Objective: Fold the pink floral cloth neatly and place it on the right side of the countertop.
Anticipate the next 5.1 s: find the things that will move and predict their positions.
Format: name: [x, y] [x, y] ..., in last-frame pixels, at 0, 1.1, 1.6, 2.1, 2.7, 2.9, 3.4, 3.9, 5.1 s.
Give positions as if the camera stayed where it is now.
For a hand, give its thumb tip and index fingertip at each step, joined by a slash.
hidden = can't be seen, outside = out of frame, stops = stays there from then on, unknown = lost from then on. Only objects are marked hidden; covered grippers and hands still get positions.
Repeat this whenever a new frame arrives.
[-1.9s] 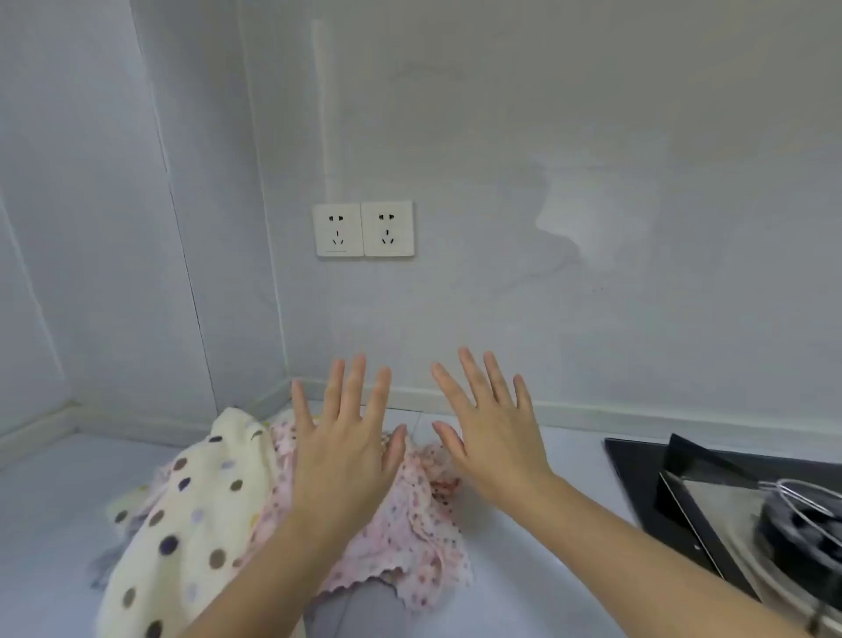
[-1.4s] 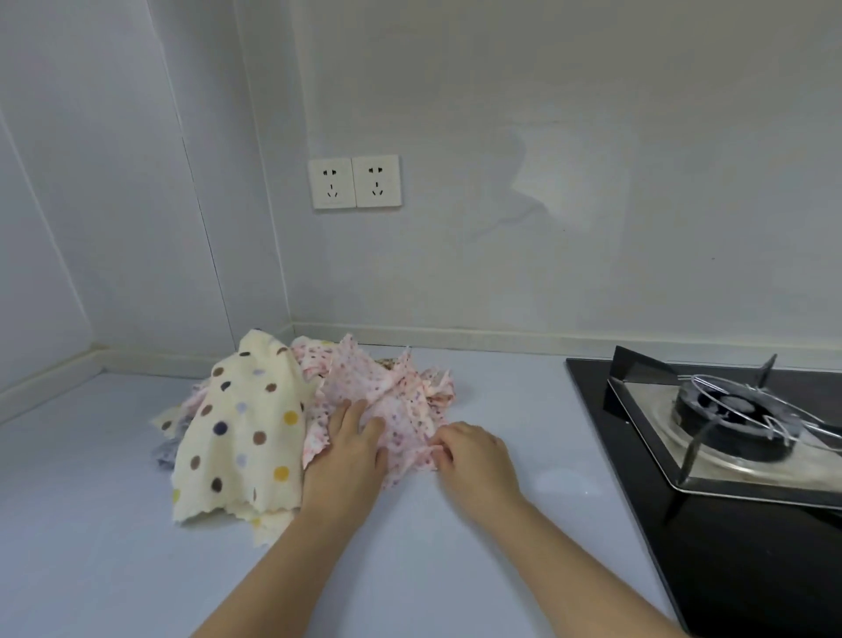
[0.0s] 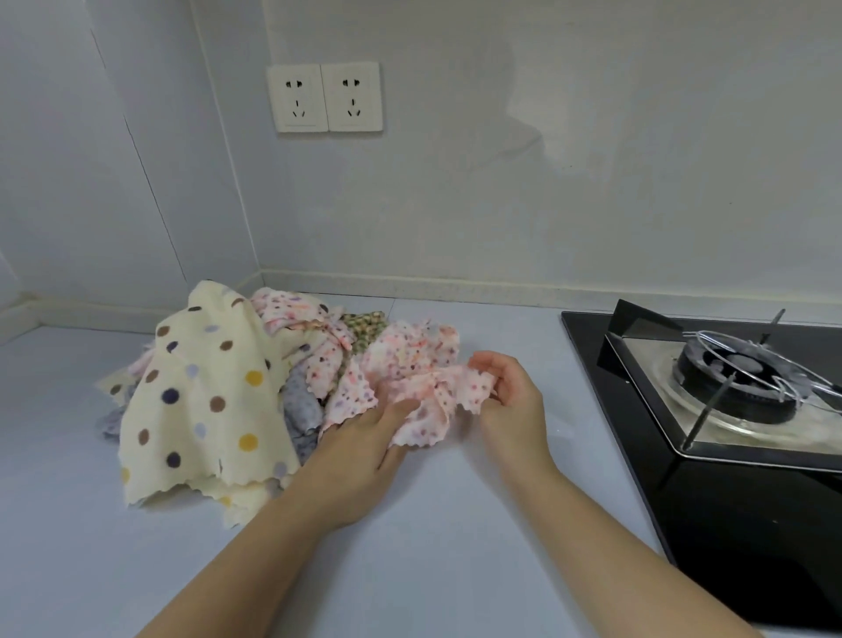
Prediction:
pink floral cloth: [424, 392] [459, 486] [461, 452] [470, 458] [467, 461] [461, 445] [472, 431] [474, 438] [473, 481]
pink floral cloth: [401, 349] [416, 351] [331, 352] [352, 378] stops
left hand: [403, 435]/[420, 403] [418, 358]/[416, 341] [342, 370]/[329, 374] [426, 471]/[422, 420] [456, 501]/[439, 499] [436, 465]/[425, 476] [388, 464]/[409, 444] [370, 405]/[362, 434] [367, 419]/[350, 451]
right hand: [481, 404]/[471, 362] [477, 453]/[477, 418] [472, 445]/[496, 404] [525, 424]/[544, 403] [478, 496]/[477, 442] [495, 498]/[472, 444] [561, 435]/[534, 425] [566, 397]/[562, 412] [564, 413]/[589, 437]

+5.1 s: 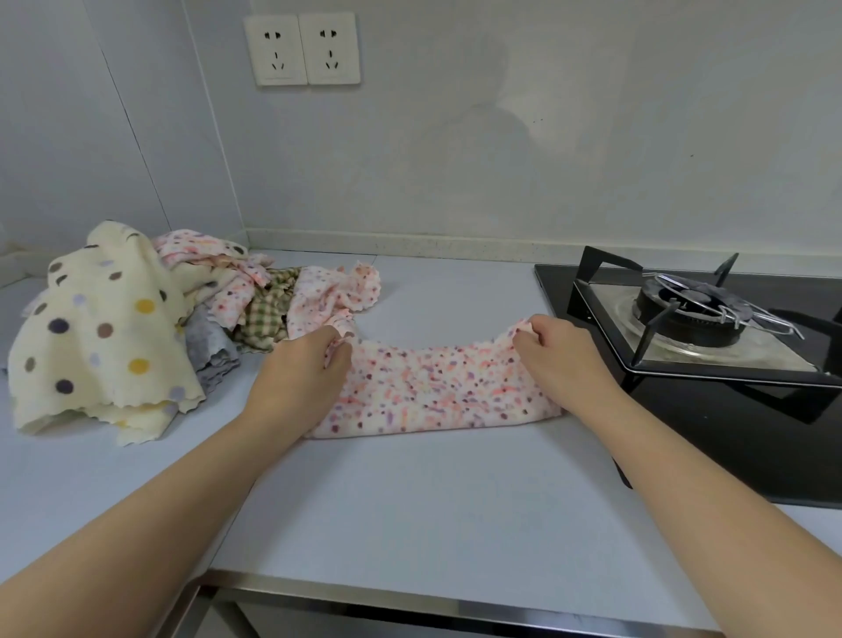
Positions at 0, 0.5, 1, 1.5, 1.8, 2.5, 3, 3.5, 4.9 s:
pink floral cloth: [437, 387] [429, 386] [429, 389] [430, 404] [435, 400] [430, 383] [432, 383] [428, 371] [422, 375]
left hand: [341, 337]/[325, 365] [343, 340]/[326, 358] [407, 374]/[408, 377] [391, 381]/[394, 384] [403, 390]/[408, 385] [415, 389]/[411, 399] [372, 393]/[381, 346] [381, 334]/[350, 381] [430, 432]/[433, 390]
right hand: [523, 332]/[544, 348] [519, 335]/[527, 347] [470, 355]/[470, 360] [465, 360]/[451, 354] [475, 367]/[458, 350] [479, 395]/[447, 351] [459, 390]/[430, 372] [473, 344]/[486, 376] [488, 396]/[445, 346]

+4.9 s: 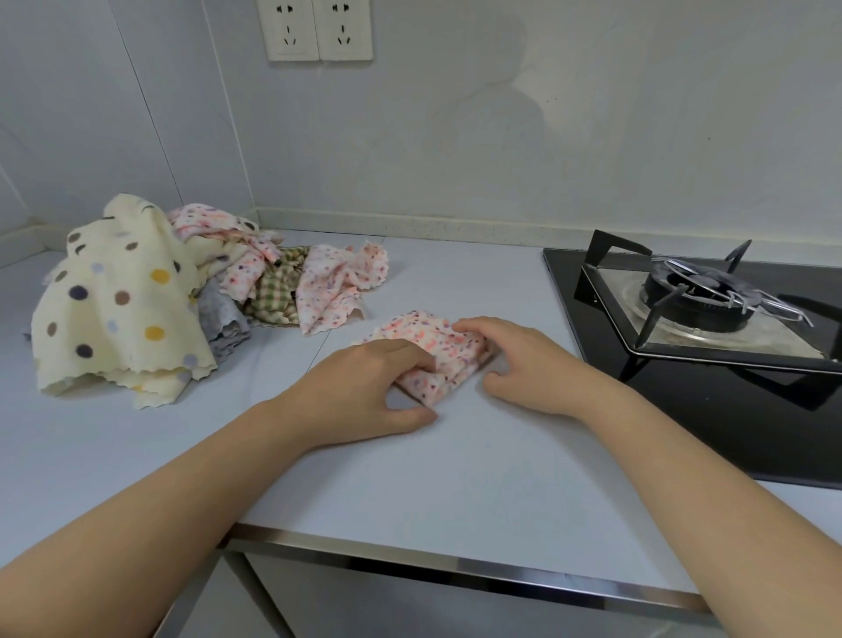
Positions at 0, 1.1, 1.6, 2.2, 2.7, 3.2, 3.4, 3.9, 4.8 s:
pink floral cloth: [428, 350] [440, 335] [427, 341] [431, 349] [437, 339] [460, 247] [476, 75] outside hidden
left hand: [434, 404]/[438, 365] [409, 296]/[398, 326] [383, 280]/[396, 296] [383, 301]/[400, 315] [384, 302]/[382, 336] [401, 279]/[398, 311] [390, 192]/[382, 219] [458, 70]/[469, 49] outside
right hand: [491, 373]/[451, 323] [472, 299]/[474, 296] [461, 303]/[444, 308] [466, 291]/[475, 327] [487, 299]/[482, 329] [488, 281]/[489, 315] [503, 204]/[510, 232] [551, 57]/[536, 48] outside

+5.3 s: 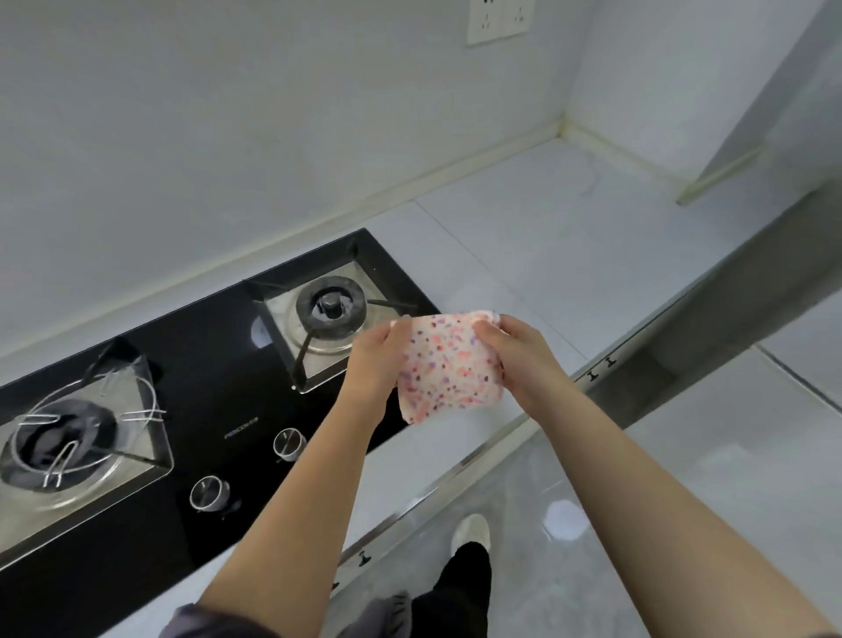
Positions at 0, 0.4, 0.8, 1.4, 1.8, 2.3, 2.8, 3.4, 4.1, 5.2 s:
pink floral cloth: [449, 364] [531, 233] [568, 177] [573, 130] [571, 125] [579, 112] [605, 117] hidden hidden hidden
left hand: [406, 319]/[413, 338] [476, 238]/[482, 247] [522, 215]/[513, 210] [535, 160]/[529, 152] [550, 155]/[537, 148] [553, 163]/[536, 158] [525, 265]/[508, 245] [320, 567]/[297, 546] outside outside
right hand: [479, 323]/[466, 325] [533, 247]/[534, 255] [561, 198]/[561, 205] [569, 147]/[564, 147] [562, 155]/[558, 146] [569, 157]/[561, 155] [551, 246]/[538, 234] [372, 470]/[340, 459] outside outside

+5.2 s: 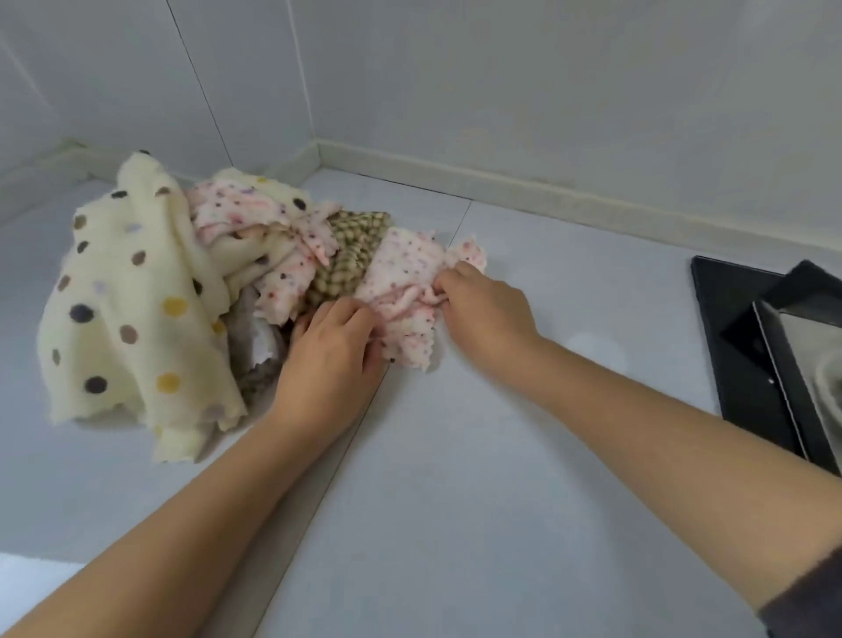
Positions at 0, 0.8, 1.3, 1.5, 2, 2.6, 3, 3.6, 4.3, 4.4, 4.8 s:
pink floral cloth: [410, 292] [479, 435] [489, 478] [477, 489] [463, 480] [483, 470] [498, 556] [540, 477] [536, 487] [539, 492] [533, 481]
left hand: [368, 346]/[370, 337] [374, 405]/[381, 392] [399, 385]/[412, 320] [378, 361]/[384, 315] [358, 378]/[346, 319] [473, 483]/[464, 391] [496, 519]/[508, 473] [450, 435]/[436, 456] [438, 420]/[430, 378] [440, 461]/[439, 387] [424, 419]/[441, 413]
right hand: [454, 295]/[441, 288] [587, 460]/[568, 464] [609, 536]/[589, 593] [591, 467]/[560, 489] [545, 496]/[532, 496] [623, 477]/[607, 467] [567, 464]/[557, 470] [527, 498]/[546, 416] [524, 498]/[537, 418] stops

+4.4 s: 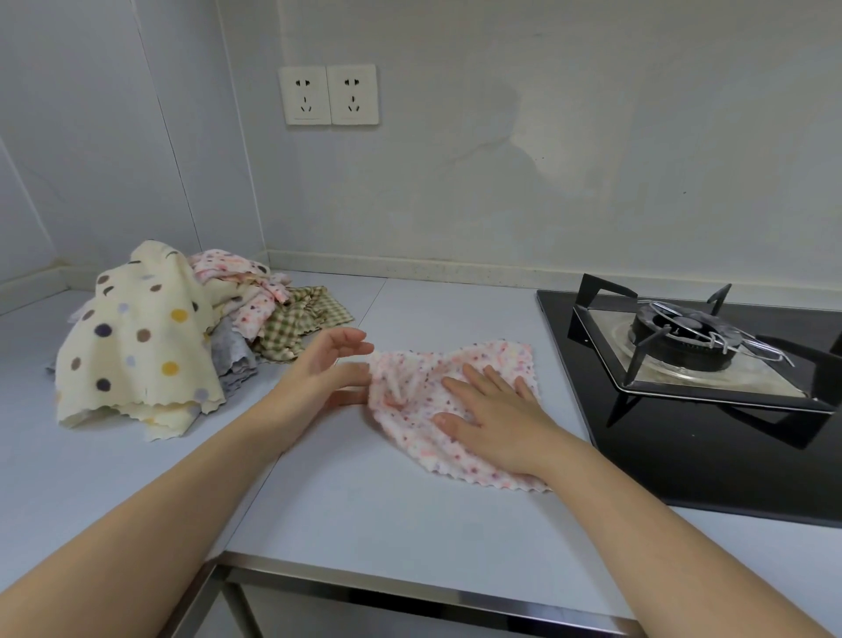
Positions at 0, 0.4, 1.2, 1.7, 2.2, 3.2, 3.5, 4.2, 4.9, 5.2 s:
pink floral cloth: [447, 410] [444, 409] [444, 413] [448, 414] [438, 414] [433, 404] [423, 395] [423, 374] stops
left hand: [370, 373]/[366, 340] [360, 373]/[370, 357] [375, 387]/[377, 353] [347, 383]/[375, 376] [339, 359]/[346, 358] [412, 417]/[404, 372] [399, 391]/[384, 371] [393, 411]/[382, 395] [355, 367]/[357, 370] [329, 394]/[354, 380]
right hand: [438, 413]/[442, 372] [440, 413]/[442, 373] [438, 414]/[443, 370] [440, 412]/[443, 369] [435, 419]/[439, 389] [435, 415]/[442, 374] [432, 408]/[438, 397] [499, 381]/[479, 380] [501, 356]/[512, 383] [512, 342]/[517, 383]

